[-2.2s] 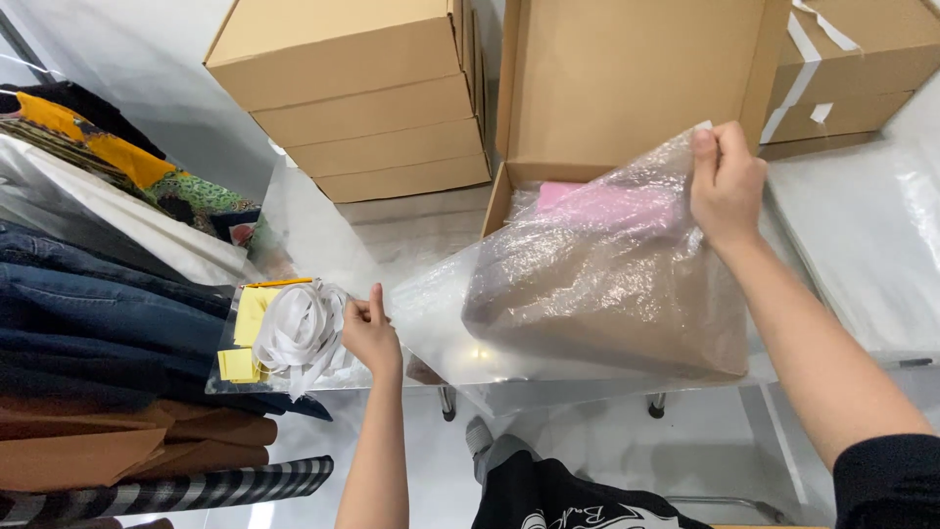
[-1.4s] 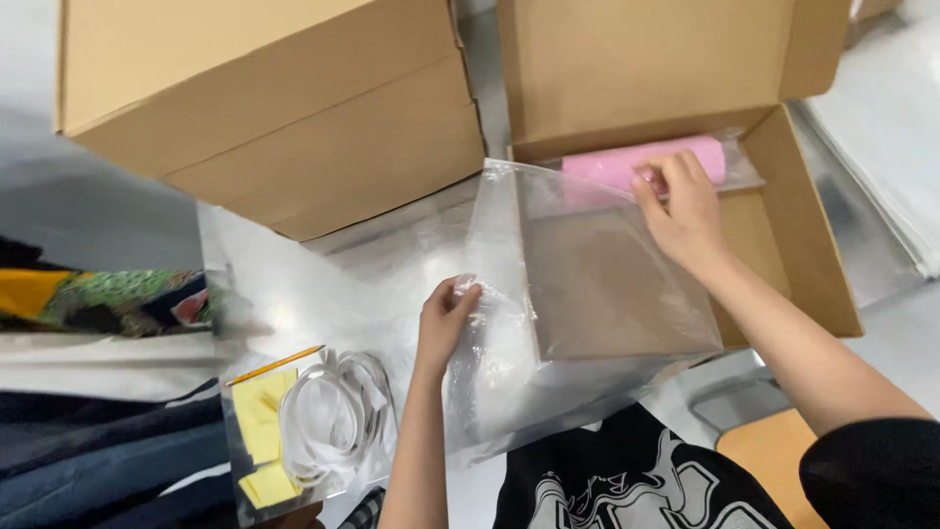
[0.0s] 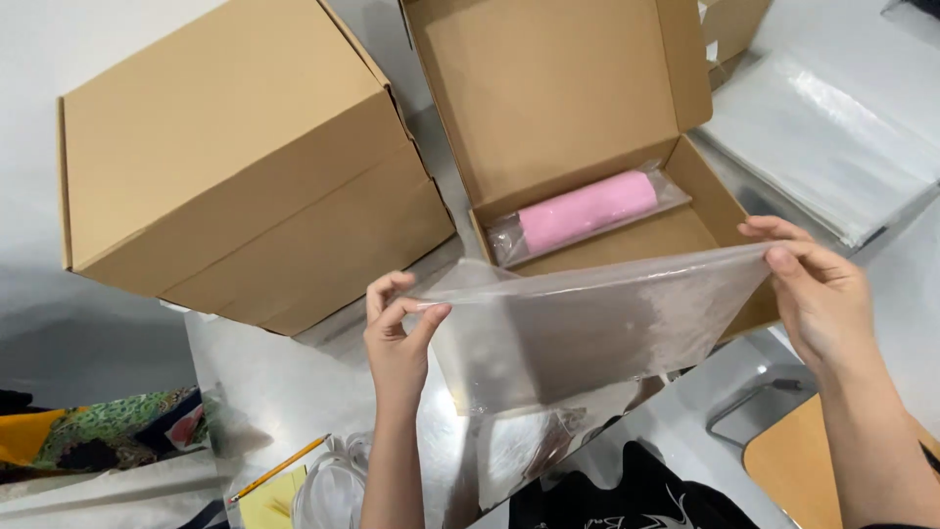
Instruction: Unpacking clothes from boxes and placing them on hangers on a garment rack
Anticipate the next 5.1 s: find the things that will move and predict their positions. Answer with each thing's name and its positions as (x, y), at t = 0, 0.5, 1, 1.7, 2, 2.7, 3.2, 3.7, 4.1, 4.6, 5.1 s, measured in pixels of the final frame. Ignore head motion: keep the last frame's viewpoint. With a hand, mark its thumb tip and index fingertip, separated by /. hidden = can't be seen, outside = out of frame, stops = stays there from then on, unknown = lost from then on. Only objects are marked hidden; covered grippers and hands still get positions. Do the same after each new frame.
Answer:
empty clear plastic bag: (587, 326) (571, 288) (527, 313) (539, 317) (578, 291) (875, 146) (821, 145) (823, 129) (792, 133) (805, 139) (805, 139)
left hand: (443, 304)/(433, 320) (417, 278)/(402, 229) (409, 309)/(417, 312) (436, 347)/(443, 354) (473, 306)/(475, 318) (766, 100)/(750, 104) (740, 148)/(736, 161) (771, 122)/(739, 95) (899, 165)/(881, 150) (826, 147)/(829, 131) (796, 130)/(799, 113)
right hand: (770, 254)/(766, 256) (701, 246)/(716, 162) (597, 237)/(595, 235) (623, 256)/(620, 257) (703, 242)/(692, 243) outside (935, 179)/outside (851, 156)/(894, 130) (811, 198)/(857, 160) (826, 163)/(860, 146) (827, 160)/(861, 143)

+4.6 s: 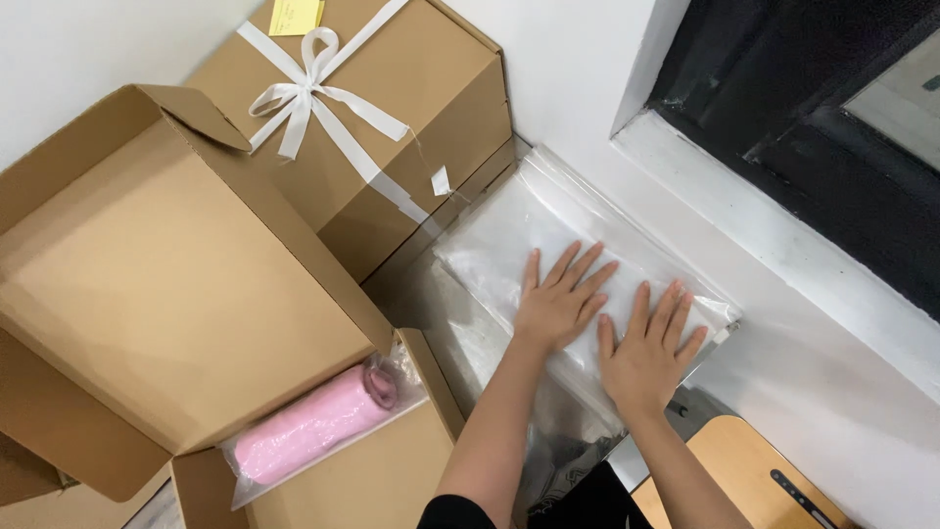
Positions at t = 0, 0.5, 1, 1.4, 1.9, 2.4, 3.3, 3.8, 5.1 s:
clear plastic zip bag: (320, 426) (320, 426) (320, 426) (320, 426) (320, 426) (320, 426) hidden hidden (354, 425)
left hand: (604, 298)/(613, 265) (572, 271)/(579, 238) (545, 253)/(544, 220) (553, 251)/(553, 220) (563, 244)/(548, 206) (596, 233)/(601, 197) (501, 226)/(482, 196) (536, 367)/(530, 321) outside
right hand: (606, 319)/(648, 287) (604, 318)/(646, 285) (606, 318)/(647, 287) (610, 321)/(650, 286) (600, 322)/(642, 281) (600, 321)/(641, 281) (596, 325)/(639, 284) (572, 336)/(626, 293) (424, 454)/(433, 439)

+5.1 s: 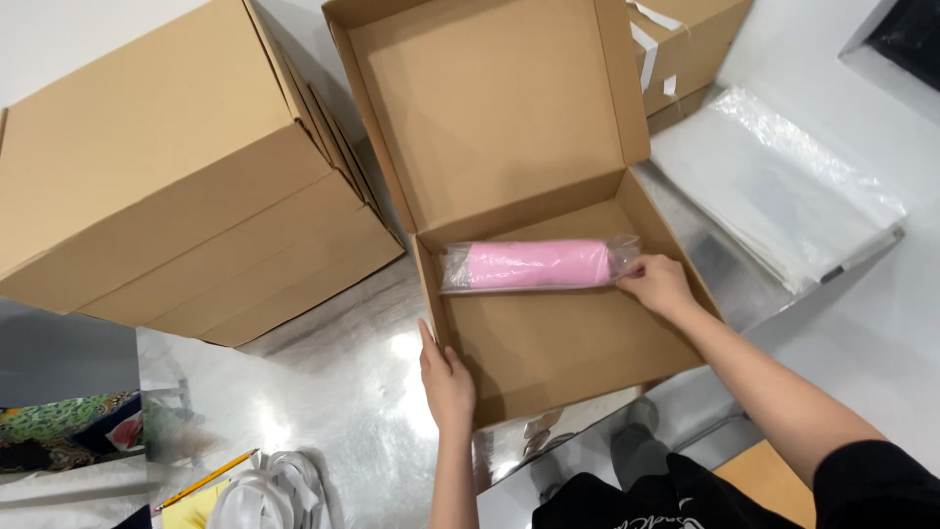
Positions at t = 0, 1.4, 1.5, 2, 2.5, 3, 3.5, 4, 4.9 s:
clear plastic zip bag: (540, 266) (557, 302) (556, 315) (602, 426) (628, 518) (642, 521) (638, 508) outside outside
left hand: (444, 353)/(417, 323) (508, 296)/(508, 300) (513, 305)/(514, 309) (549, 494)/(555, 500) outside outside outside outside outside
right hand: (616, 282)/(621, 276) (679, 335)/(673, 308) (684, 340)/(680, 311) (734, 472)/(736, 456) outside outside outside outside outside

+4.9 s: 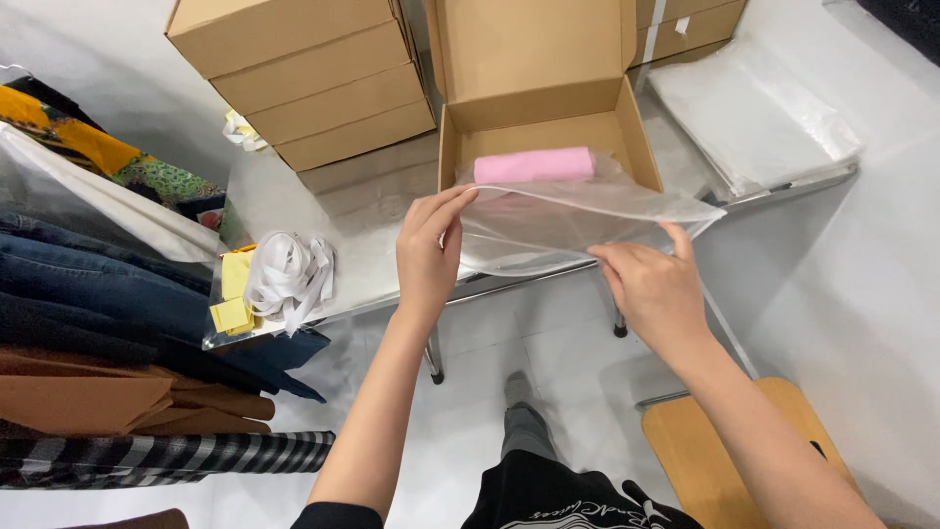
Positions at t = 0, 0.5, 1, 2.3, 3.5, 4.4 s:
clear plastic zip bag: (566, 217) (579, 228) (571, 267) (595, 178) (505, 165) (484, 146)
pink shirt: (533, 168) (533, 168) (534, 186) (486, 135) (677, 137) (619, 326)
left hand: (454, 212)/(475, 190) (478, 209)/(490, 173) (408, 108)/(440, 134) (443, 118)/(450, 132) (369, 148)/(377, 160) (588, 324)/(596, 309)
right hand: (607, 262)/(598, 252) (522, 235)/(534, 211) (532, 204)/(535, 172) (476, 124)/(458, 118) (666, 140)/(672, 105) (638, 293)/(604, 302)

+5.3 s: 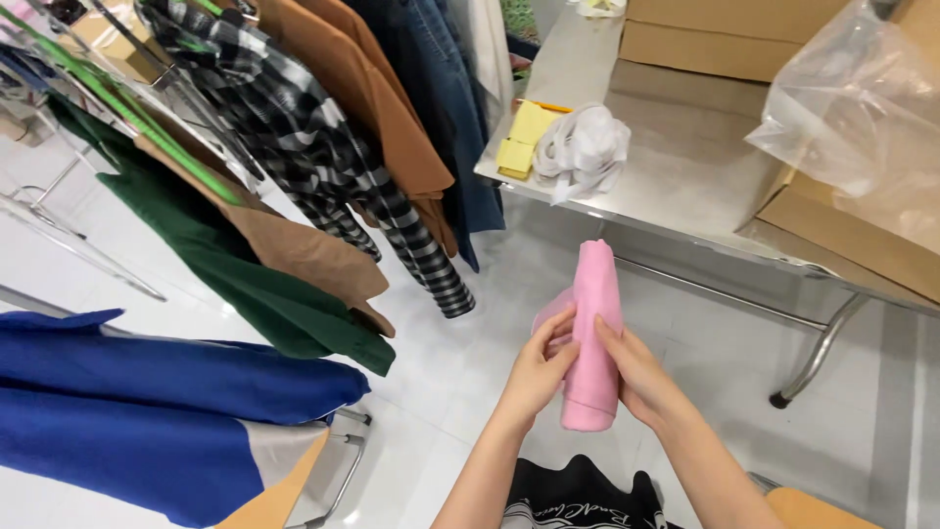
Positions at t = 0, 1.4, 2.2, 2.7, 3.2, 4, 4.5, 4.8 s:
pink shirt: (592, 338) (401, 304) (388, 303) (263, 312) (236, 357) (234, 357) (260, 364) (326, 342)
silver wire hanger: hidden (153, 132) (153, 132) (153, 132) (153, 132) (119, 84) (143, 86) (391, 148)
left hand: (575, 345)/(575, 308) (399, 281)/(399, 265) (305, 294)/(308, 283) (207, 294)/(206, 282) (198, 285)/(195, 270) (191, 291)/(208, 275) (221, 295)/(236, 285) (319, 268)/(334, 255)
right hand: (585, 311)/(584, 305) (398, 300)/(411, 248) (445, 236)/(433, 213) (338, 184)/(317, 177) (199, 164)/(214, 154) (224, 134)/(218, 137) (277, 144)/(273, 157) (520, 217)/(506, 231)

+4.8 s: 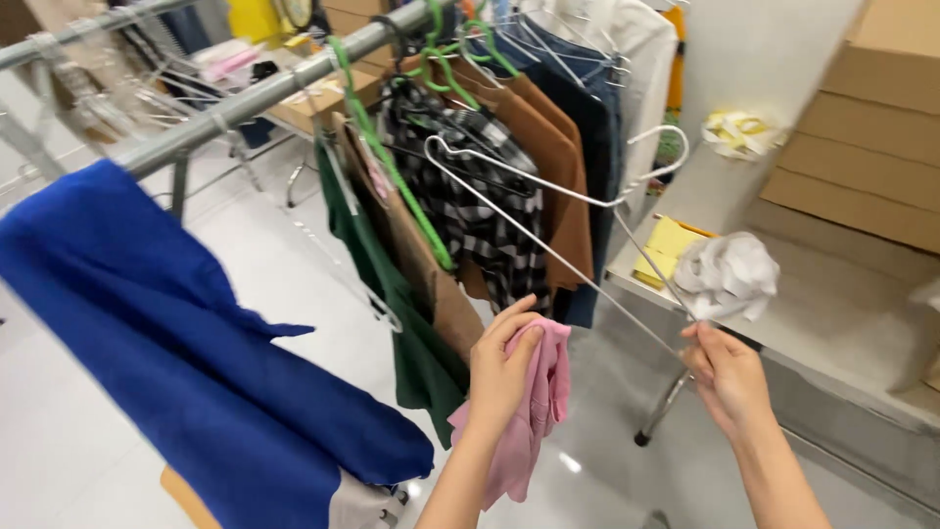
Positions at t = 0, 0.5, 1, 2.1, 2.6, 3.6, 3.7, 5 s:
pink shirt: (526, 404) (630, 399) (581, 413) (587, 414) (599, 407) (634, 407) (644, 401) (584, 391)
silver wire hanger: (587, 235) (650, 316) (673, 316) (734, 325) (682, 379) (685, 353) (673, 349) (585, 351)
left hand: (535, 330)/(549, 322) (634, 331)/(638, 331) (606, 343)/(604, 343) (609, 362)/(618, 353) (566, 354)/(571, 342) (557, 365)/(560, 360) (570, 370)/(572, 360) (500, 354)/(499, 357)
right hand: (704, 325)/(684, 335) (720, 410)/(697, 388) (740, 315)/(715, 317) (758, 331)/(741, 347) (734, 347)/(709, 368) (713, 314)/(699, 334) (680, 320)/(670, 332) (733, 409)/(729, 357)

